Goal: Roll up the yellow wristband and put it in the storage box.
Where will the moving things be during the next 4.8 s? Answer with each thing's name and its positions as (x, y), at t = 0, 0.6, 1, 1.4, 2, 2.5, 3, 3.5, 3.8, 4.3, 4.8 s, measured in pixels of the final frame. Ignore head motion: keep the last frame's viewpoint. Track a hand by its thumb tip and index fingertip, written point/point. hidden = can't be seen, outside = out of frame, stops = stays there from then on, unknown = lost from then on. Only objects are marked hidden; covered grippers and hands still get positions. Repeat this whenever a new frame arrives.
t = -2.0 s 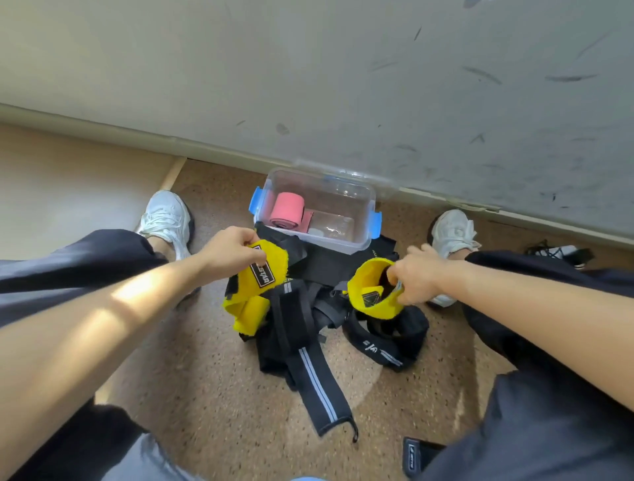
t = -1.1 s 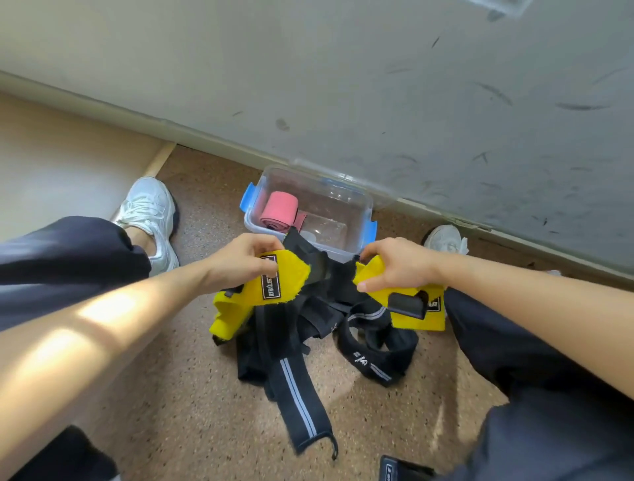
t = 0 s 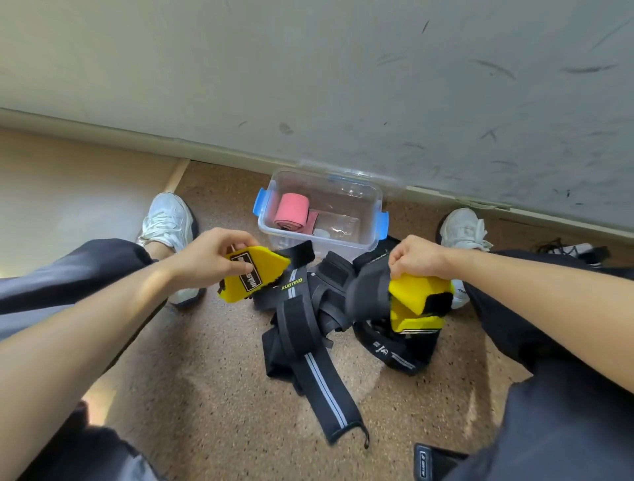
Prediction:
yellow wristband with black velcro: (253, 273) (301, 255) (313, 238) (287, 226) (298, 254) (302, 241) (308, 237) (302, 231) (331, 228) (361, 214) (334, 224)
yellow wristband with black velcro: (418, 300) (397, 237) (397, 226) (388, 207) (401, 200) (412, 265) (386, 276) (412, 270) (403, 259) (473, 243) (446, 254)
left hand: (251, 267)/(259, 260) (324, 221)/(340, 203) (378, 197)/(369, 191) (330, 163)/(319, 163) (362, 184)/(355, 185) (352, 173)/(348, 191) (361, 173)/(364, 180) (356, 151)/(349, 168) (358, 174)/(358, 176) (343, 216)/(341, 213) (339, 197)/(353, 194)
right hand: (397, 276)/(396, 280) (401, 223)/(378, 209) (403, 200)/(390, 191) (423, 173)/(413, 182) (419, 171)/(419, 152) (430, 216)/(429, 183) (360, 207)/(346, 206) (369, 212)/(342, 202) (389, 177)/(372, 177) (437, 166)/(441, 177) (410, 191)/(401, 185)

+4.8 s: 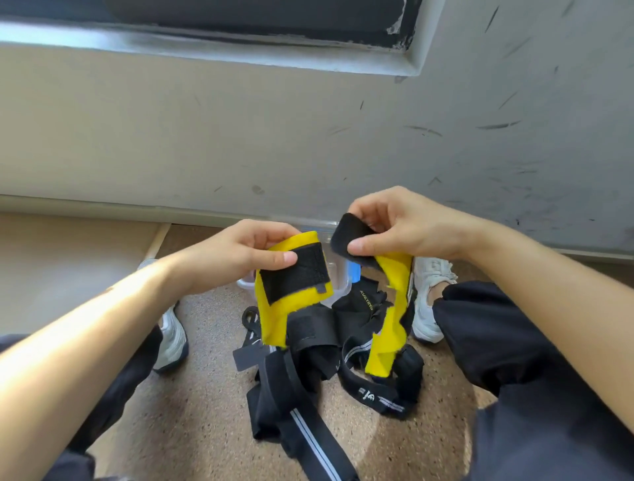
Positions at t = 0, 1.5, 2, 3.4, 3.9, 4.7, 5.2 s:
yellow wristband with black velcro: (292, 280) (286, 302) (290, 310) (316, 303) (345, 287) (330, 280) (328, 267)
yellow wristband with black velcro: (390, 298) (370, 313) (369, 309) (378, 321) (387, 327) (373, 325) (381, 318)
left hand: (294, 257)/(308, 252) (300, 292)/(315, 277) (333, 300)/(306, 296) (325, 280)/(327, 276) (303, 284)/(309, 279) (309, 281)/(308, 281) (320, 250)/(319, 253)
right hand: (353, 246)/(345, 242) (329, 298)/(306, 257) (327, 278)/(321, 269) (331, 292)/(334, 282) (391, 259)/(396, 261) (355, 256)/(340, 244) (352, 245)/(338, 227)

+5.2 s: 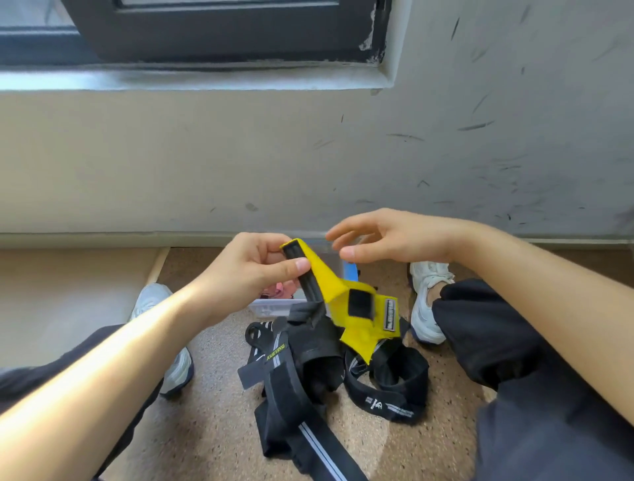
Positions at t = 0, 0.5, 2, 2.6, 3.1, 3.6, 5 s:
yellow wristband with black velcro: (317, 278) (303, 257) (323, 210) (309, 214) (316, 211) (307, 210) (313, 207)
yellow wristband with black velcro: (371, 322) (349, 322) (349, 298) (341, 301) (344, 305) stops
left hand: (308, 261)/(308, 265) (291, 230)/(268, 248) (308, 165)/(315, 185) (300, 189)/(301, 174) (302, 171)/(309, 191) (296, 187)/(296, 174) (308, 198)/(305, 183)
right hand: (338, 255)/(326, 238) (317, 245)/(309, 228) (331, 170)/(320, 165) (324, 175)/(314, 182) (326, 184)/(320, 170) (324, 170)/(313, 181) (322, 183)/(315, 183)

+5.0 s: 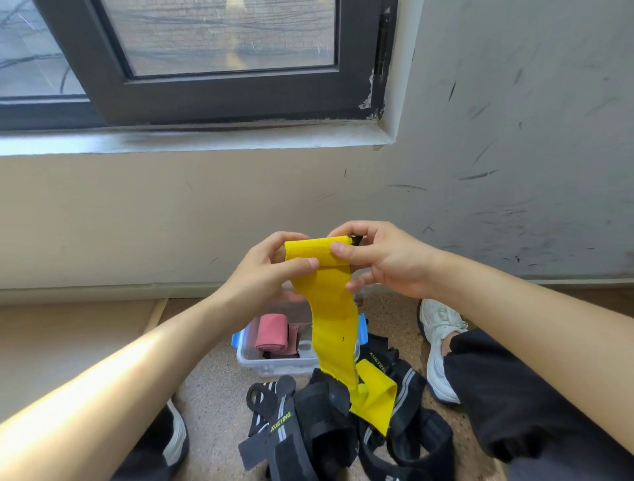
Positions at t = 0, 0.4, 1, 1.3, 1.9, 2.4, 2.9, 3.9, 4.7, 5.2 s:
yellow wristband with black velcro: (323, 273) (323, 281) (318, 270) (320, 267) (321, 266) (321, 259) (317, 259) (314, 253) (317, 259) (315, 263)
yellow wristband with black velcro: (365, 387) (363, 384) (359, 382) (360, 378) (356, 372) (350, 371) (338, 358) (331, 344) (326, 332) (319, 323)
left hand: (317, 264)/(313, 245) (318, 247)/(320, 261) (315, 264)/(311, 242) (317, 253)/(325, 249) (316, 258)/(314, 244) (318, 260)/(313, 229) (315, 236)/(319, 249) (308, 246)/(320, 251) (320, 280)/(313, 240) (312, 266)/(312, 257)
right hand: (332, 248)/(324, 247) (331, 263)/(324, 248) (330, 251)/(318, 249) (333, 251)/(321, 238) (328, 259)/(317, 235) (331, 239)/(317, 240) (328, 259)/(317, 233) (332, 256)/(321, 235) (331, 245)/(316, 256) (327, 276)/(318, 239)

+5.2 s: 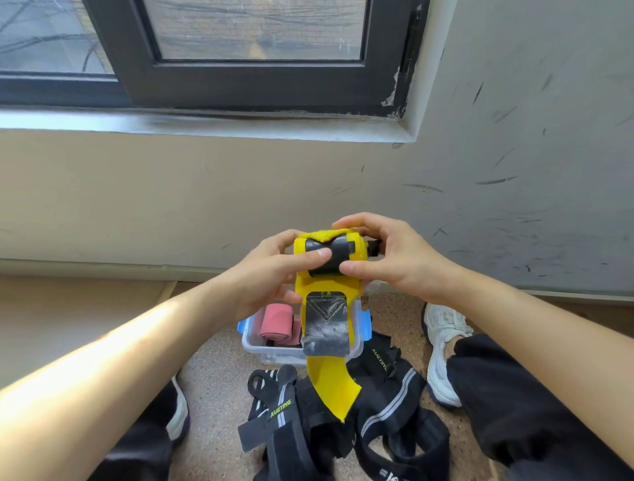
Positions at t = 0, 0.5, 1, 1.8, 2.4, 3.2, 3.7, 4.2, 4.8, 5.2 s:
yellow wristband with black velcro: (330, 312) (330, 304) (336, 293) (333, 264) (330, 258) (335, 254) (333, 260) (333, 260) (335, 253) (334, 251)
left hand: (327, 255)/(327, 248) (332, 266)/(321, 230) (330, 256)/(331, 235) (340, 272)/(328, 229) (328, 250)/(320, 223) (327, 239)/(329, 230) (322, 272)/(324, 215) (326, 252)/(326, 233) (331, 278)/(323, 221) (326, 271)/(320, 225)
right hand: (341, 267)/(335, 230) (350, 245)/(337, 245) (351, 261)/(343, 226) (346, 242)/(337, 229) (352, 237)/(332, 235) (348, 270)/(342, 221) (347, 238)/(333, 238) (350, 269)/(343, 224) (353, 254)/(340, 230) (350, 256)/(339, 222)

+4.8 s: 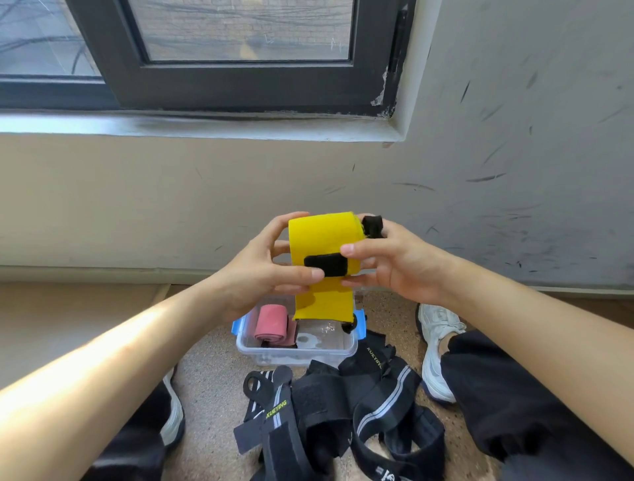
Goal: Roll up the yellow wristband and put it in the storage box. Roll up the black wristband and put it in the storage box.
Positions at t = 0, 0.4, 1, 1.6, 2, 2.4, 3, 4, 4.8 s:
yellow wristband with black velcro: (325, 253) (323, 250) (322, 266) (306, 299) (307, 319) (303, 321) (303, 328) stops
black wristband: (320, 399) (320, 399) (320, 399) (320, 399) (320, 399) (320, 399) (323, 401) (283, 412) (328, 394)
left hand: (322, 278)/(313, 221) (316, 271)/(310, 225) (312, 269)/(314, 259) (300, 298)/(292, 299) (297, 321)/(292, 323) (296, 329)/(303, 316) (311, 417)/(298, 404) (284, 403)/(284, 399) (288, 422)/(289, 382)
right hand: (342, 253)/(330, 230) (340, 256)/(329, 221) (338, 272)/(328, 240) (310, 295)/(324, 291) (309, 317)/(322, 308) (314, 325)/(313, 315) (337, 399)/(324, 377) (294, 410)/(282, 382) (352, 375)/(356, 373)

